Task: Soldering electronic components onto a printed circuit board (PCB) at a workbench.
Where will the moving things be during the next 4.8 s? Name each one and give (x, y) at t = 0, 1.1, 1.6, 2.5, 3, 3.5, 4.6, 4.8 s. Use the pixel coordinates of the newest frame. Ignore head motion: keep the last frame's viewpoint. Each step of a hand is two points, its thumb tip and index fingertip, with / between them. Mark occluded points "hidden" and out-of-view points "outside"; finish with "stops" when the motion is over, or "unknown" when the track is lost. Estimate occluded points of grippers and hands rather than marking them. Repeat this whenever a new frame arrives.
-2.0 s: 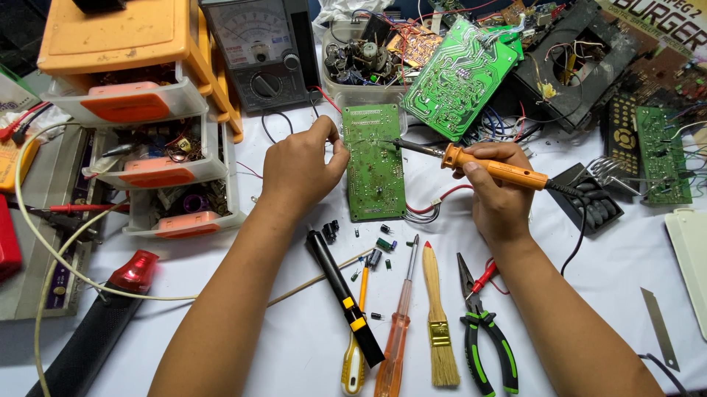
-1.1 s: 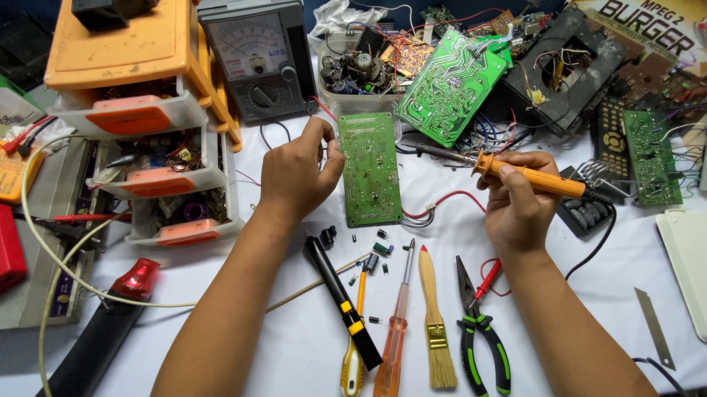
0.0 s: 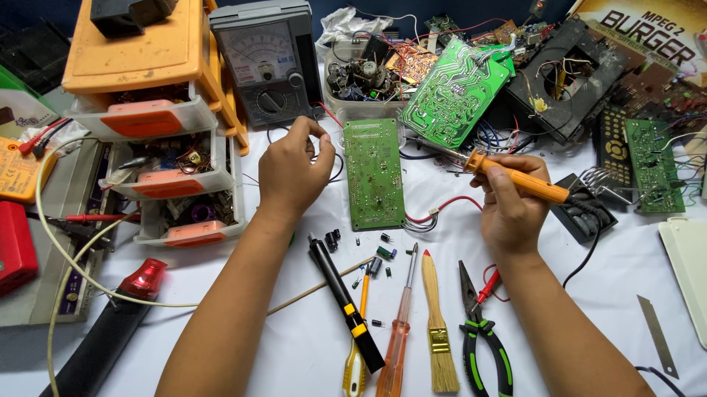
orange-handled soldering iron: (487, 167) (460, 169) stops
thin solder wire: (330, 141) (344, 154) stops
left hand: (322, 142)/(321, 139) (338, 156)/(339, 153) stops
right hand: (495, 165)/(506, 163) (467, 163)/(474, 162) stops

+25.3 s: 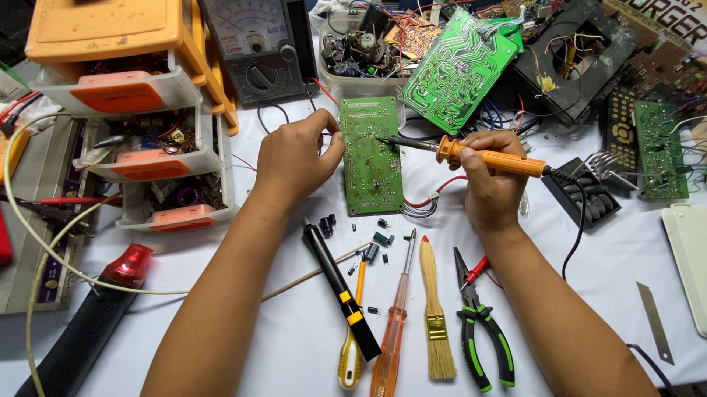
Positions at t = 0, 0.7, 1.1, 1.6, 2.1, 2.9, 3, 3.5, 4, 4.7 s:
orange-handled soldering iron: (461, 154) (461, 154) (461, 155) (460, 151) (461, 155) (485, 137) (484, 134) (463, 148) (460, 151) (458, 151)
right hand: (468, 143)/(476, 146) (468, 144)/(477, 146) (469, 144)/(478, 146) (465, 141)/(474, 143) (469, 144)/(477, 146) (497, 128)/(506, 130) (496, 124)/(504, 126) (468, 139)/(479, 142) (465, 142)/(476, 146) (464, 142)/(473, 145)

